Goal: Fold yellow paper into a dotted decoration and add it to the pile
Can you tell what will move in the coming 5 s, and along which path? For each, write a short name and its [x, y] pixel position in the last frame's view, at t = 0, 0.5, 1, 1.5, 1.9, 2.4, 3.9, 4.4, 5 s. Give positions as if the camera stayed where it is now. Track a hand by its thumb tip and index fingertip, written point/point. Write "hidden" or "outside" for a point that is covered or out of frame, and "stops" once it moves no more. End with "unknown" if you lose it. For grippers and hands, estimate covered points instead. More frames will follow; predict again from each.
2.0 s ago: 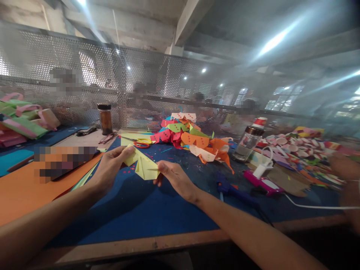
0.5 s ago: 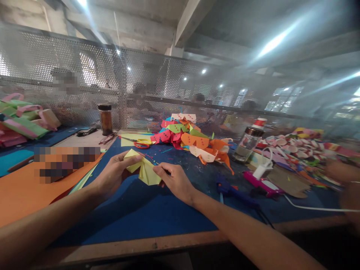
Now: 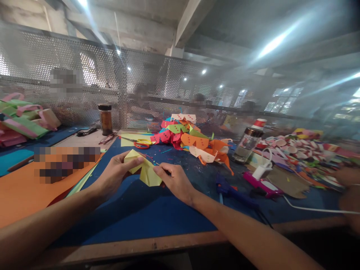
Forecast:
folded yellow paper: [145, 168] [148, 174] [149, 177] [149, 180] [149, 180] [150, 180] [144, 167] stops
left hand: [146, 158]/[145, 158] [150, 164]/[148, 166] [152, 170]/[150, 171] [152, 172]/[147, 174] [153, 172]/[147, 174] [152, 167]/[146, 173] [139, 151]/[141, 162] [137, 150]/[138, 161] [136, 149]/[137, 159]
right hand: [154, 167]/[159, 180] [153, 169]/[153, 177] [150, 171]/[152, 178] [152, 172]/[153, 179] [152, 171]/[154, 180] [152, 172]/[156, 181] [156, 163]/[165, 175] [159, 161]/[167, 174] [159, 161]/[164, 173]

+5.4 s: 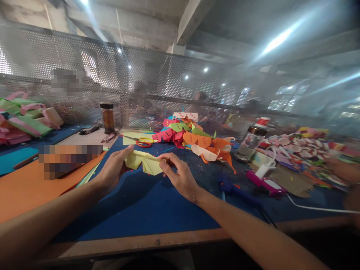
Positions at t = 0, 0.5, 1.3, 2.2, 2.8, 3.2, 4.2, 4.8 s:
folded yellow paper: [145, 161] [144, 160] [141, 163] [147, 175] [152, 166] [153, 171] [155, 163] [152, 157]
blue hot glue gun: [233, 189] [233, 189] [233, 189] [233, 189] [233, 189] [233, 189] [233, 189] [209, 157]
left hand: [137, 147]/[139, 154] [135, 146]/[141, 152] [137, 147]/[139, 149] [147, 155]/[150, 158] [143, 154]/[148, 144] [148, 161]/[150, 167] [143, 156]/[144, 162] [140, 151]/[139, 157]
right hand: [160, 162]/[157, 161] [167, 165]/[157, 166] [159, 176]/[149, 176] [158, 174]/[149, 175] [160, 165]/[154, 160] [159, 164]/[157, 162] [242, 195]/[234, 182] [201, 166]/[196, 159]

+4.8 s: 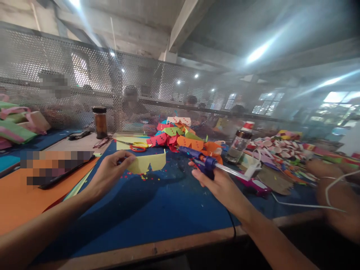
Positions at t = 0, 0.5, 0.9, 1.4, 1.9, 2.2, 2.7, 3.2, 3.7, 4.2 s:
folded yellow paper: [147, 162] [139, 159] [135, 156] stops
blue hot glue gun: [202, 161] [170, 151] [166, 159] [164, 164] stops
left hand: [135, 156]/[134, 162] [128, 153]/[127, 159] stops
right hand: [195, 169]/[191, 163] [162, 159]/[162, 161] [162, 166]/[167, 171] [160, 170]/[169, 175] stops

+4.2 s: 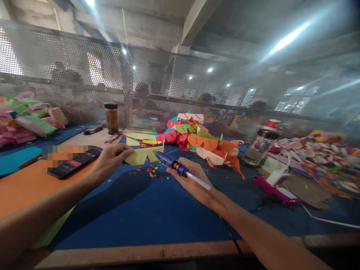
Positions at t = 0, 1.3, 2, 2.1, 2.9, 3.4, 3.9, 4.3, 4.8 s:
folded yellow paper: [145, 154] [143, 153] [129, 148] stops
blue hot glue gun: [173, 164] [175, 162] [171, 159] [168, 160] [159, 163] [156, 163] [156, 164] [155, 164] [158, 163]
left hand: [136, 150]/[134, 155] [134, 149]/[133, 154] [122, 146]/[117, 150] [121, 147]/[117, 151] stops
right hand: [169, 169]/[182, 175] [169, 167]/[178, 173] [164, 169]/[171, 174] [162, 171]/[169, 177] [154, 173]/[161, 177] [151, 173]/[158, 178] [151, 173]/[158, 178] [150, 173]/[158, 179] [153, 172]/[163, 180]

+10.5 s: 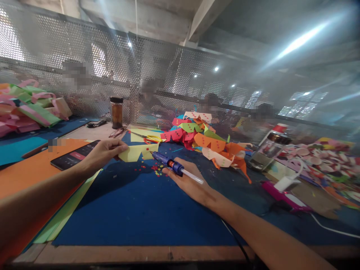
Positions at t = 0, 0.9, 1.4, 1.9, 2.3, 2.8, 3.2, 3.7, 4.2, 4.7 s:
folded yellow paper: [139, 151] [133, 141] [134, 142] [134, 143] [134, 142] [134, 143] [136, 147] [139, 151] stops
blue hot glue gun: [168, 164] [170, 161] [157, 167] [155, 167] [154, 167] [163, 165] [175, 163] [172, 165] stops
left hand: [132, 147]/[128, 152] [124, 139]/[122, 145] [125, 140]/[122, 145] [125, 140]/[122, 144] [125, 141]/[123, 145] [125, 141]/[123, 145] [127, 144]/[125, 148] [131, 147]/[127, 152] stops
right hand: [165, 169]/[175, 175] [162, 169]/[162, 170] [150, 179]/[153, 178] [149, 178]/[156, 181] [149, 178]/[156, 180] [155, 177]/[156, 174] [166, 171]/[171, 178] [167, 171]/[178, 177] [167, 172]/[177, 174] [170, 172]/[176, 174]

